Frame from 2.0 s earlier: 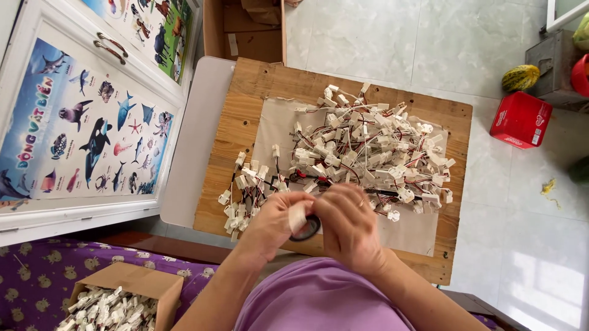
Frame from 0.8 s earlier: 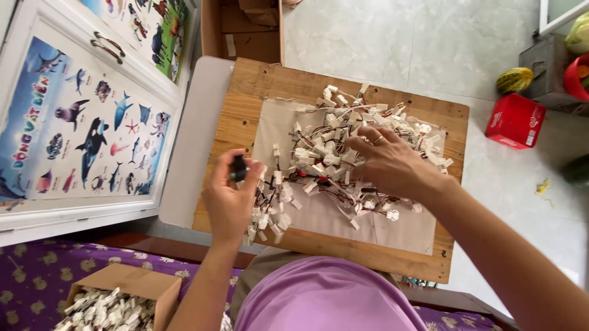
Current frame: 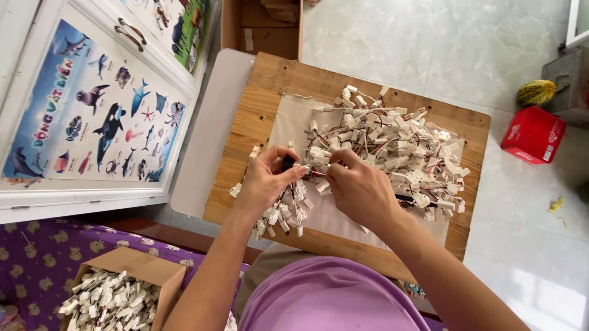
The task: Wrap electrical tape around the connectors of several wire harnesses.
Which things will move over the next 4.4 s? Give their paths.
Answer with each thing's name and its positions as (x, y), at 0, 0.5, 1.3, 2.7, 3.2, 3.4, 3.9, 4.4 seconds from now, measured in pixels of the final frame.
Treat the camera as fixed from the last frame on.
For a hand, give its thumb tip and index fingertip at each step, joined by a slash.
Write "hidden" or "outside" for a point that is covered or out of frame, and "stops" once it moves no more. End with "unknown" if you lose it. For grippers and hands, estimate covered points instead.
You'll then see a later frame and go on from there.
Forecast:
black electrical tape roll: (286, 165) (314, 190) (327, 194) (347, 206) (334, 191) (319, 203) (314, 236) (303, 171)
wire harness with white connectors: (319, 174) (329, 179) (333, 180) (351, 186) (338, 184) (337, 190) (319, 221) (328, 190)
left hand: (301, 169)/(295, 162) (325, 189)/(301, 139) (329, 175)/(299, 144) (344, 226)/(313, 164) (339, 196)/(340, 196) (338, 195)/(336, 195) (315, 215)/(318, 216) (325, 180)/(314, 162)
right hand: (328, 180)/(330, 177) (338, 190)/(335, 192) (337, 186)/(338, 182) (362, 192)/(351, 188) (344, 196)/(339, 182) (350, 192)/(350, 185) (339, 220)/(335, 212) (329, 205)/(325, 203)

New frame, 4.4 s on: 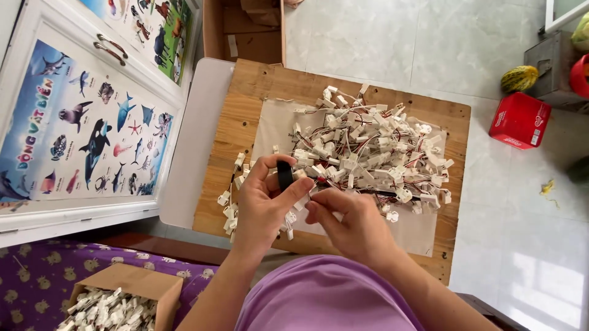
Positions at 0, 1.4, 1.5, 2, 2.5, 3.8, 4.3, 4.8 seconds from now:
black electrical tape roll: (284, 175) (266, 165) (271, 169) (298, 194) (310, 199) (315, 211) (331, 208) (315, 211)
wire harness with white connectors: hidden (303, 175) (305, 176) (311, 184) (316, 183) (323, 212) (342, 193) (318, 199)
left hand: (307, 183)/(295, 165) (286, 167)/(277, 156) (289, 171)/(279, 159) (298, 197)/(286, 163) (313, 188)/(279, 147) (286, 183)/(294, 152) (318, 222)/(296, 160) (319, 208)/(318, 208)
right hand: (314, 207)/(310, 205) (307, 182)/(307, 177) (309, 183)/(314, 183) (319, 193)/(324, 191) (322, 198)/(327, 198) (335, 219)/(327, 223) (351, 191)/(339, 191) (327, 206)/(323, 194)

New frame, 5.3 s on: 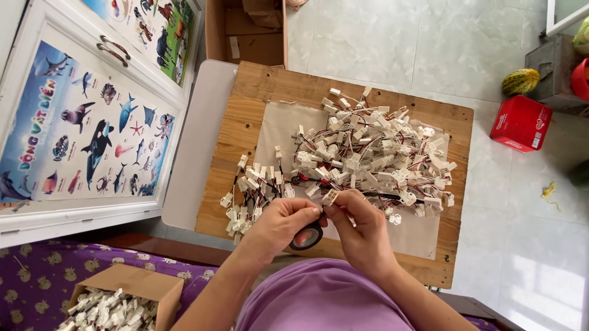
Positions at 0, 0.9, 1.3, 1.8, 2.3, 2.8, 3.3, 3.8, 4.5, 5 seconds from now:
black electrical tape roll: (306, 235) (284, 184) (245, 178) (285, 150) (280, 167) (309, 198) (309, 198) (316, 184) (343, 201) (329, 195)
wire harness with white connectors: (325, 205) (312, 191) hidden hidden hidden hidden hidden hidden hidden hidden
wire harness with white connectors: hidden hidden hidden (325, 165) (308, 179) (314, 183) (316, 184) (327, 193) (355, 211) (326, 200)
left hand: (316, 208)/(323, 219) (302, 188)/(292, 175) (265, 176)/(249, 168) (306, 155)/(294, 142) (293, 176)/(282, 156) (312, 192)/(277, 145) (314, 181)/(281, 140) (312, 164)/(283, 116) (340, 221)/(302, 114) (323, 213)/(325, 178)
right hand: (329, 209)/(328, 210) (304, 207)/(293, 213) (357, 124)/(348, 123) (325, 171)/(323, 160) (314, 185)/(319, 182) (324, 195)/(322, 195) (322, 195)/(319, 192) (327, 215)/(326, 213) (343, 201)/(335, 201) (332, 208)/(341, 194)

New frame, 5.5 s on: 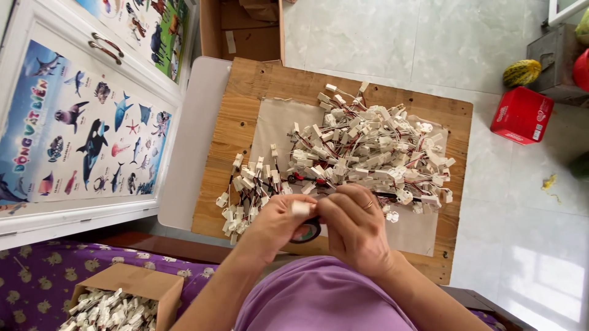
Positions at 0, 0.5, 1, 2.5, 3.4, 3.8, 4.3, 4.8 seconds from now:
black electrical tape roll: (306, 230) (281, 181) (242, 181) (306, 198) (323, 206) (331, 198) (316, 193) (305, 218)
wire harness with white connectors: hidden hidden hidden (309, 181) (334, 187) (345, 210) (320, 195) (318, 194)
left hand: (316, 207)/(321, 210) (300, 184)/(292, 170) (263, 179)/(248, 172) (308, 189)/(273, 149) (313, 203)/(271, 144) (321, 201)/(295, 130) (320, 208)/(318, 172) (317, 191)/(324, 201)
right hand: (328, 212)/(320, 203) (311, 212)/(306, 204) (323, 141)/(327, 139) (318, 193)/(317, 196) (337, 189)/(330, 189) (329, 204)/(326, 209) (324, 200)/(320, 188) (330, 198)/(325, 191)

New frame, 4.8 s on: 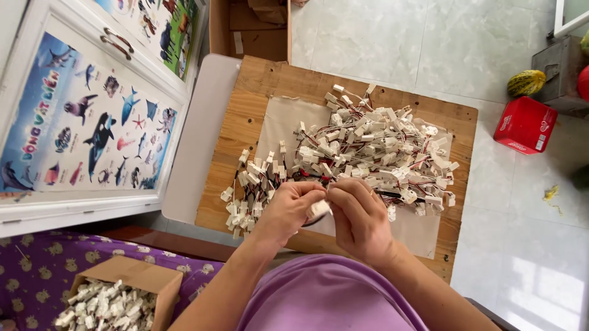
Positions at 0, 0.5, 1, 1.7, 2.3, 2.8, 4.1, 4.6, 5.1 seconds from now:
black electrical tape roll: (311, 217) (321, 160) (313, 154) (248, 154) (275, 173) (274, 162) (238, 165) (250, 177) (336, 154)
wire harness with white connectors: (326, 193) (336, 180) (335, 168) (292, 160) (310, 178) (313, 177) (258, 168) hidden hidden
left hand: (325, 191)/(331, 201) (344, 167)/(335, 149) (342, 157)/(321, 141) (276, 149)/(253, 139) (302, 177)/(281, 157) (309, 172)/(288, 153) (260, 169)/(243, 148) (282, 180)/(260, 165) (369, 164)/(345, 143)
right hand: (338, 198)/(333, 190) (341, 187)/(335, 183) (341, 176)/(336, 170) (347, 183)/(335, 172) (345, 167)/(337, 164) (351, 164)/(345, 163) (383, 163)/(373, 164) (381, 170)/(376, 163) (386, 155)/(388, 142)

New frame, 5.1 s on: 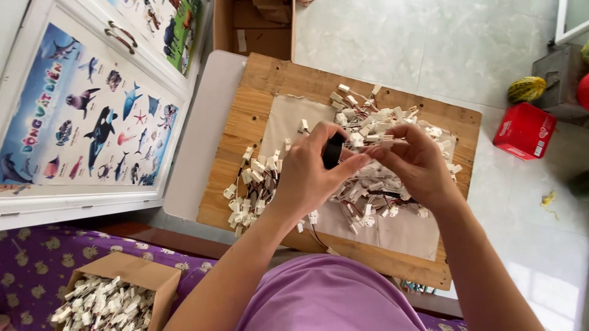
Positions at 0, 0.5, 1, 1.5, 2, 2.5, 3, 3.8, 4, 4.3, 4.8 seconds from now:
black electrical tape roll: (332, 151) (273, 159) (261, 175) (310, 191) (311, 185) (313, 178) (325, 198) (329, 193) (318, 186) (308, 212) (276, 167)
wire harness with white connectors: (373, 143) (312, 169) (307, 179) (313, 180) (318, 179) (323, 191) (331, 197) (330, 183) (335, 175) (329, 173) (298, 184)
left hand: (366, 161)/(341, 140) (300, 163)/(283, 148) (260, 174)/(264, 160) (309, 190)/(276, 146) (313, 179)/(279, 139) (275, 142)/(273, 120) (277, 165)/(285, 145) (327, 191)/(334, 159) (333, 177)/(322, 186) (309, 191)/(315, 194) (297, 171)/(285, 154)
right hand: (382, 152)/(383, 138) (319, 177)/(316, 175) (320, 191)/(324, 191) (323, 192)/(328, 195) (322, 195)/(320, 188) (326, 207)/(322, 205) (341, 208)/(334, 212) (337, 185)/(332, 174) (347, 174)/(346, 169) (332, 177)/(326, 170) (315, 196)/(303, 185)

